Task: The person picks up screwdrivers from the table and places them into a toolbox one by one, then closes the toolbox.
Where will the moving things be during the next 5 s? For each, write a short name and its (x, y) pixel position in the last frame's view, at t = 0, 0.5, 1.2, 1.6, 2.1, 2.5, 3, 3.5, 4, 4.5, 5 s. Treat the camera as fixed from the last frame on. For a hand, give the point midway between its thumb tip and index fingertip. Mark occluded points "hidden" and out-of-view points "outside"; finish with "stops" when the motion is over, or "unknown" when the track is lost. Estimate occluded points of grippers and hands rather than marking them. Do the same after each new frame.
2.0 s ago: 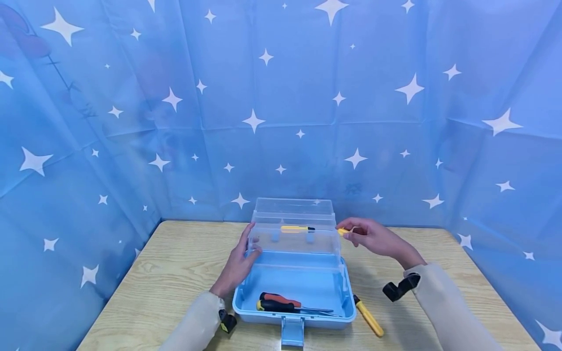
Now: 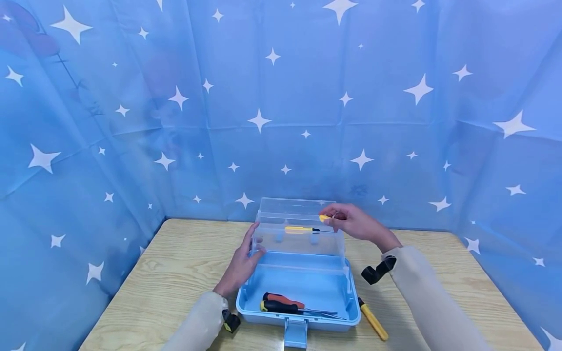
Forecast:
small yellow screwdriver: (328, 218) (318, 216) (304, 216) (301, 217) (299, 218) (296, 220) (296, 221) (295, 222) stops
right hand: (328, 218) (318, 216) (303, 216) (300, 217) (298, 217) (295, 222) stops

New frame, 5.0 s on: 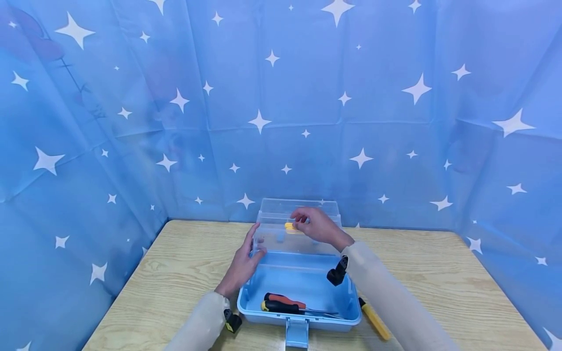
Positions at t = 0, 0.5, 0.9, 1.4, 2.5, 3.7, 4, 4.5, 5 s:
small yellow screwdriver: (293, 225) (306, 225) stops
right hand: (298, 224) (304, 223) (315, 224) (339, 232) (378, 264) (372, 287) (370, 295) stops

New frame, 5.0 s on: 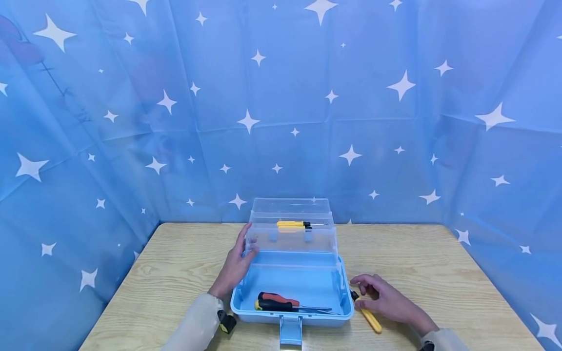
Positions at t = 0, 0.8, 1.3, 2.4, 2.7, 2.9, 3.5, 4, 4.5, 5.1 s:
small yellow screwdriver: (364, 309) (366, 304) (366, 300) (369, 295) (367, 288) (367, 285) (372, 281) (374, 278) (375, 268) (372, 244)
right hand: (361, 294) (360, 295) (361, 293) (365, 285) (367, 282) (368, 280) (373, 274) (374, 270) (374, 258) (374, 238)

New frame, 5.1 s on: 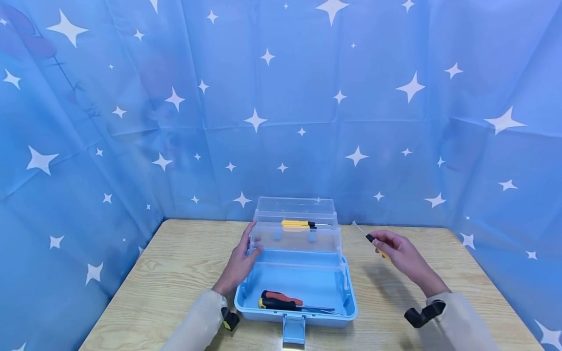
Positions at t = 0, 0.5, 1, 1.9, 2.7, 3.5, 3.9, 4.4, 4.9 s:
small yellow screwdriver: (377, 246) (372, 236) (366, 228) (353, 219) (339, 215) (329, 212) (323, 211) (316, 212) (313, 213)
right hand: (379, 239) (374, 230) (367, 222) (355, 216) (341, 213) (329, 211) (322, 210) (316, 211) (313, 213)

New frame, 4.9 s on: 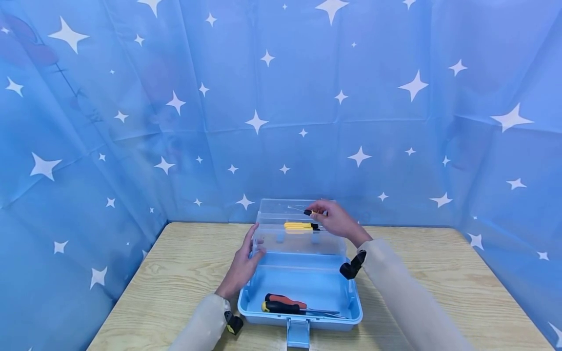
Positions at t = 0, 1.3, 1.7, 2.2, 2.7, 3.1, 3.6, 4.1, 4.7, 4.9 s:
left hand: (268, 236) (268, 236) (268, 235) (268, 235) (268, 235) (268, 235) (268, 235) (259, 227) (254, 218) (253, 216)
right hand: (315, 214) (311, 220) (311, 220) (312, 220) (314, 218) (314, 218) (320, 215) (337, 208) (353, 222) (351, 223)

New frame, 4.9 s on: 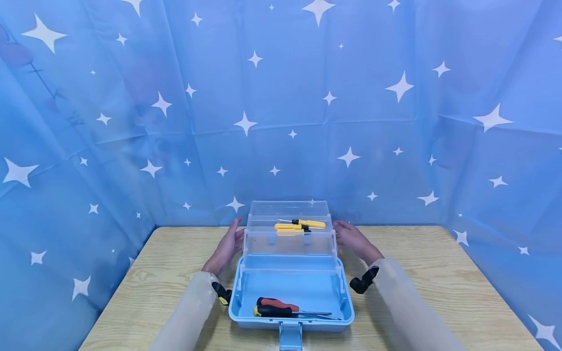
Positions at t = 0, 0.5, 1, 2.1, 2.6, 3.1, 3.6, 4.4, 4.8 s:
blue toolbox with clear lid: (291, 271) (291, 271) (291, 271) (293, 261) (295, 255) (297, 254) (299, 256) (300, 263) (300, 267)
left hand: (244, 219) (243, 216) (243, 215) (242, 206) (240, 203) (240, 204) (241, 210) (241, 219) (240, 230)
right hand: (342, 223) (341, 223) (340, 220) (346, 205) (351, 199) (358, 201) (363, 208) (367, 218) (367, 231)

